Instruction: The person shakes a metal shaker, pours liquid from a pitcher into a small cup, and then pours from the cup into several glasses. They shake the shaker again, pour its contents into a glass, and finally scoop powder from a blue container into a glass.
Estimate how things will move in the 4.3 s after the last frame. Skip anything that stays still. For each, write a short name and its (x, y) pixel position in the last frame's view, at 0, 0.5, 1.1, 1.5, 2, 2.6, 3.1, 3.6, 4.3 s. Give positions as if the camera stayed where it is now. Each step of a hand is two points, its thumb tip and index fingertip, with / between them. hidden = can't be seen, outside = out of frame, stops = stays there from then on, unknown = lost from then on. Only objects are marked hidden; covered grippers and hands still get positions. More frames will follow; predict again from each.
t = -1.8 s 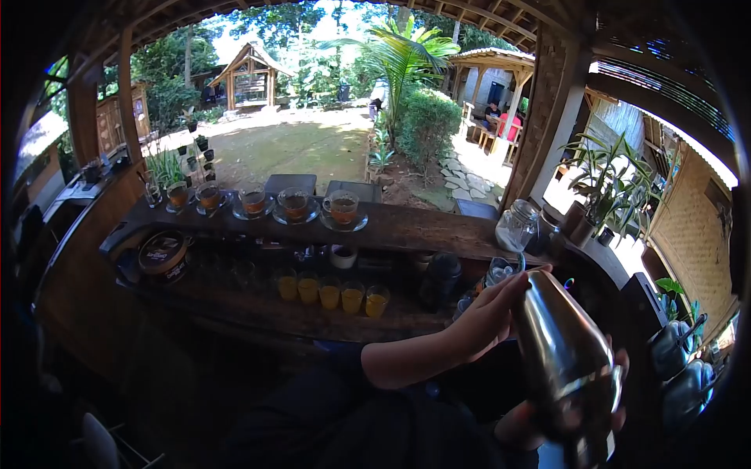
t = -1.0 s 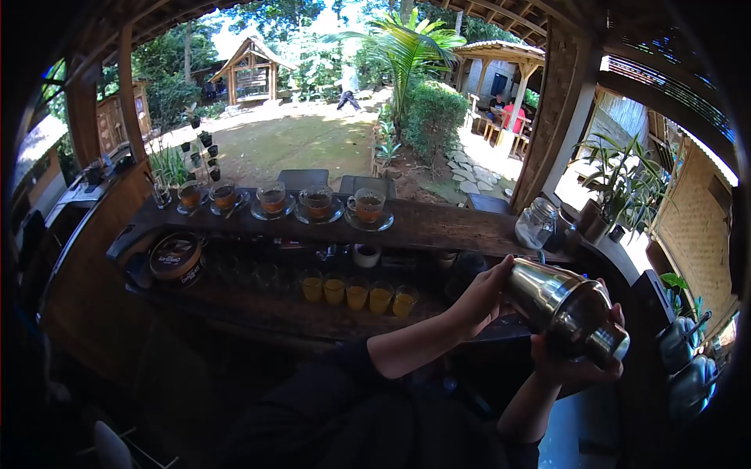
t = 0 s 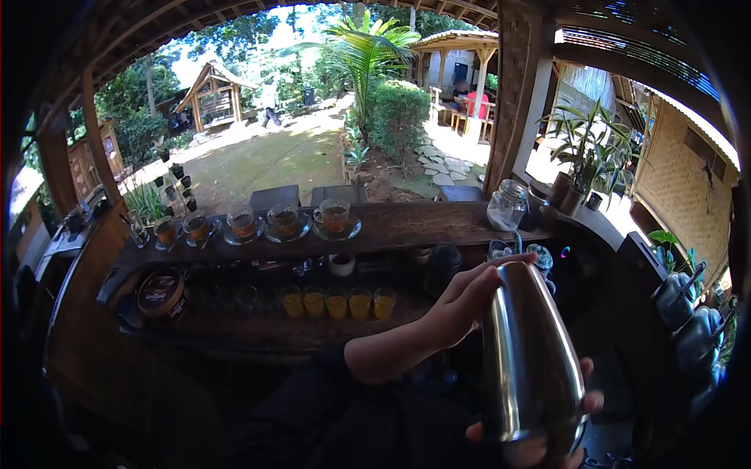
steel shaker body: (530, 352) (556, 323) (408, 261) (304, 296) (290, 297) (264, 357) (262, 372) stops
steel shaker strainer lid: (541, 441) (568, 405) (423, 254) (320, 294) (302, 286) (273, 338) (275, 359) (280, 362) (282, 365)
small steel shaker cap: hidden hidden (437, 242) (333, 290) (319, 270) (286, 330) (290, 350) (298, 355) (296, 357)
left hand: (488, 265)/(526, 254) (527, 246)/(551, 245) (374, 262)/(394, 253) (284, 293)/(300, 275) (267, 318)/(269, 298) (279, 375)/(260, 345) (274, 389)/(263, 356) (275, 390)/(268, 355) (277, 395)/(273, 360)
right hand: (583, 431)/(587, 320) (512, 369)/(606, 349) (409, 295)/(454, 249) (331, 343)/(329, 316) (291, 328)/(307, 261) (266, 336)/(268, 322) (274, 354)/(279, 343) (281, 359)/(287, 348) (283, 361)/(283, 348)

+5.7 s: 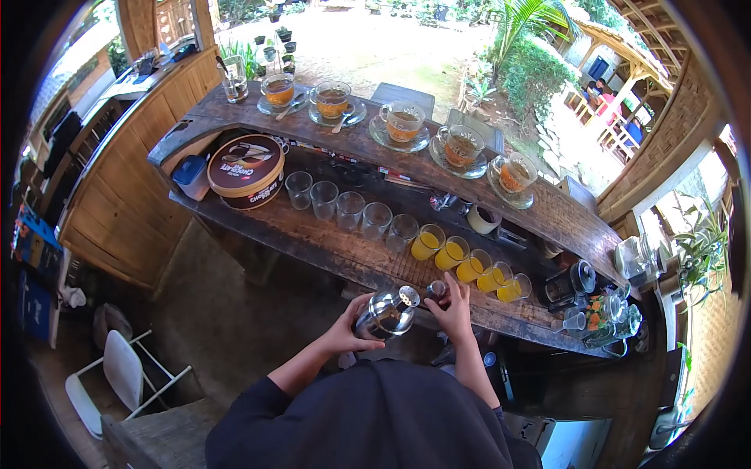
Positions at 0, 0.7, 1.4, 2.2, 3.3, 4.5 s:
steel shaker body: (378, 319) (439, 288) (452, 276) (468, 255) (460, 216) (426, 285)
steel shaker strainer lid: (399, 306) (433, 243) (425, 236) (424, 230) (410, 219) (413, 246)
left hand: (381, 347)/(374, 294) (433, 288)/(420, 257) (423, 235)/(438, 247) (414, 223)/(444, 235) (400, 212)/(438, 213) (422, 278)/(414, 239)
right hand: (431, 301)/(447, 276) (430, 332)/(446, 301) (460, 307)/(465, 286) (462, 294)/(451, 303) (453, 296)/(448, 307) (439, 301)/(445, 283)

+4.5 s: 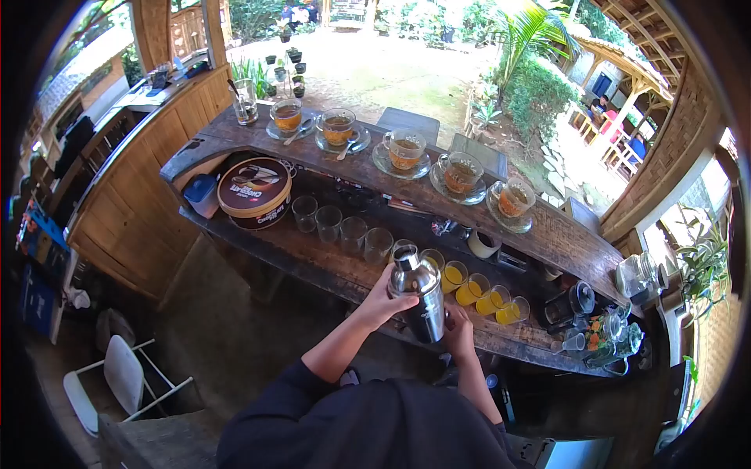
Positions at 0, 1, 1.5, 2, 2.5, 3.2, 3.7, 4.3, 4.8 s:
steel shaker body: (424, 307) (554, 369) (556, 325) (559, 322) (551, 328) stops
steel shaker strainer lid: (411, 270) (567, 368) (571, 324) (575, 322) (568, 321) stops
small steel shaker cap: hidden (579, 370) (588, 324) (591, 321) (579, 314) stops
green marbled enamel pitcher: (617, 345) (617, 345) (617, 345) (617, 345) (617, 345) (614, 346) (609, 371) (607, 416) (597, 398)
small clear measuring cup: (571, 344) (571, 344) (571, 344) (571, 344) (571, 344) (571, 344) (571, 344) (575, 340) (569, 379)
left hand: (417, 300)/(412, 264) (557, 390)/(568, 352) (565, 345)/(561, 310) (569, 342)/(569, 311) (564, 346)/(557, 314) (511, 383)/(508, 365) (513, 379)/(514, 364) (573, 354)/(573, 330) (566, 390)/(574, 375)
right hand: (437, 324)/(443, 306) (573, 374)/(583, 361) (579, 328)/(587, 319) (580, 325)/(590, 315) (622, 366)/(620, 362) (635, 354)/(635, 344) (629, 382)/(633, 375) (629, 425)/(633, 416) (625, 392)/(625, 380)

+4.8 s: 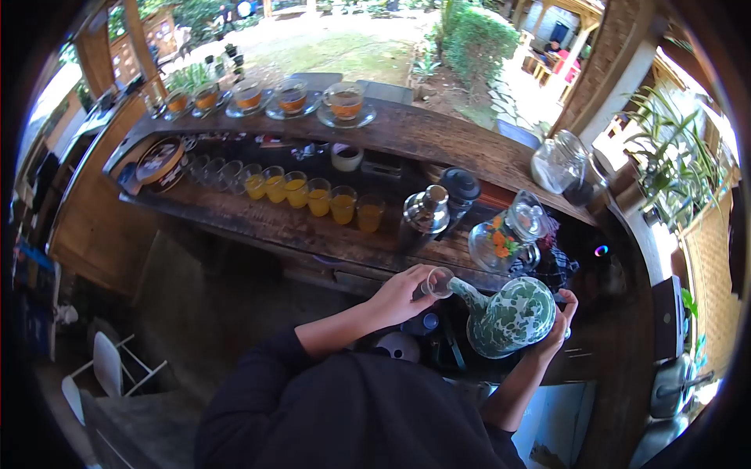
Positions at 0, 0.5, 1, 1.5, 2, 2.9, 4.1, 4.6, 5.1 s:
green marbled enamel pitcher: (512, 318) (478, 303) (476, 313) (478, 315) (480, 313) (561, 315) (565, 234) stops
small clear measuring cup: (437, 283) (386, 294) (391, 307) (397, 312) (397, 310) (357, 280) (213, 220) (226, 178) (230, 171)
left hand: (437, 299)/(443, 276) (392, 308)/(395, 283) (395, 320)/(397, 295) (398, 324)/(400, 301) (399, 322)/(401, 301) (371, 297)/(367, 277) (231, 228)/(221, 216) (236, 194)/(228, 183) (227, 185)/(230, 170)
right hand: (556, 308)/(556, 292) (524, 283)/(529, 260) (520, 291)/(529, 264) (522, 294)/(530, 265) (523, 293)/(530, 265) (588, 326)/(597, 332) (547, 207)/(549, 207) (575, 254)/(577, 256) (577, 257)/(576, 257)

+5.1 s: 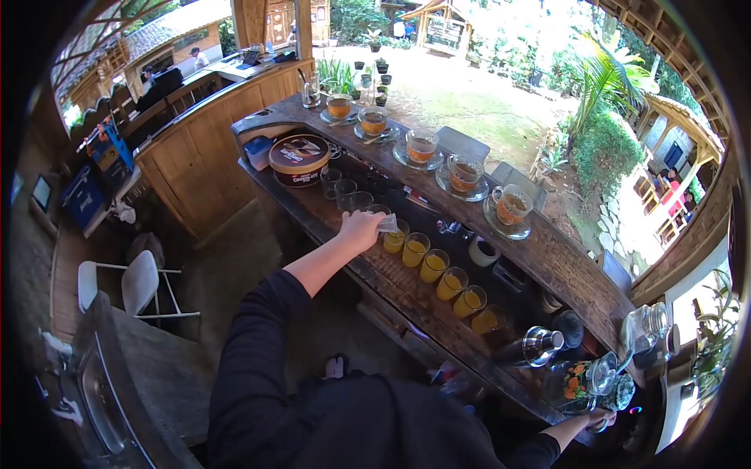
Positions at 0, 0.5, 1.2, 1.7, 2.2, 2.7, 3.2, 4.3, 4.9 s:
steel shaker body: (521, 349) (521, 349) (521, 349) (521, 349) (521, 349) (521, 349) (521, 349) (527, 353) (468, 354)
steel shaker strainer lid: (541, 344) (541, 344) (541, 344) (541, 344) (541, 344) (541, 344) (541, 344) (542, 346) (504, 365)
small steel shaker cap: (555, 340) (555, 340) (555, 340) (555, 340) (555, 340) (555, 340) (555, 340) (551, 342) (522, 367)
small clear measuring cup: (386, 223) (394, 224) (389, 212) (487, 341) (531, 388) (547, 379) stops
left hand: (374, 231)/(382, 218) (386, 223)/(389, 217) (377, 216)/(388, 204) (476, 359)/(489, 338) (528, 399)/(539, 381) (535, 394)/(545, 370) (444, 384)/(450, 365) (335, 220)/(340, 220) (388, 275)/(404, 262)
right hand: (617, 412)/(616, 412) (616, 412)/(616, 411) (615, 411)/(615, 409) (614, 413)/(615, 410) (617, 414)/(616, 406) (613, 412)/(614, 407) (610, 417)/(606, 408) (524, 339)/(561, 342) (477, 363)/(535, 366)

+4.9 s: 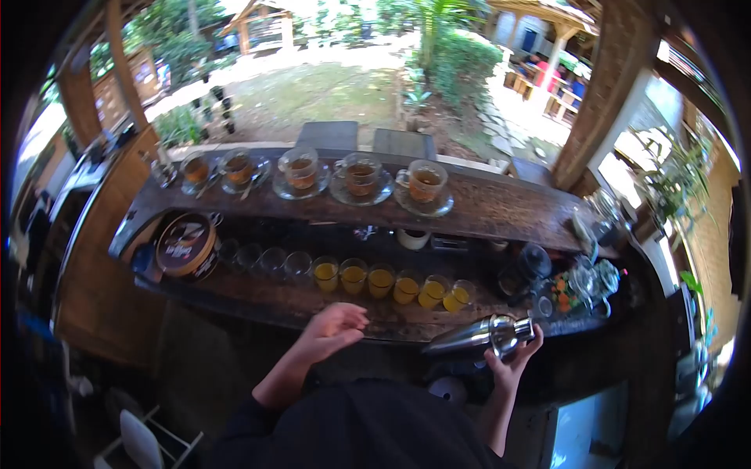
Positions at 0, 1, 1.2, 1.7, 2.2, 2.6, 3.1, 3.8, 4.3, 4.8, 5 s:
steel shaker body: (464, 339) (234, 308) (225, 297) (227, 296) (218, 309) (217, 310) (228, 324) (234, 327) (253, 330) (236, 296) (247, 299)
steel shaker strainer lid: (506, 334) (228, 286) (218, 273) (218, 268) (206, 280) (206, 283) (220, 297) (225, 304) (252, 283) (273, 301) (273, 301)
small steel shaker cap: (524, 329) (226, 271) (213, 257) (213, 250) (198, 263) (198, 268) (214, 282) (220, 289) (252, 272) (264, 305) (266, 303)
left hand: (358, 335)/(363, 312) (213, 331)/(216, 294) (199, 317)/(207, 284) (199, 307)/(208, 286) (190, 326)/(198, 301) (190, 329)/(198, 304) (198, 343)/(205, 309) (202, 350)/(216, 315) (215, 350)/(217, 310) (213, 318)/(194, 278) (224, 318)/(203, 279)
right hand: (487, 355)/(535, 323) (191, 309)/(206, 260) (178, 289)/(196, 246) (182, 282)/(199, 239) (174, 295)/(184, 252) (172, 301)/(184, 259) (188, 315)/(199, 273) (194, 325)/(201, 278) (225, 292)/(252, 261) (254, 311)/(259, 285) (257, 309)/(259, 285)

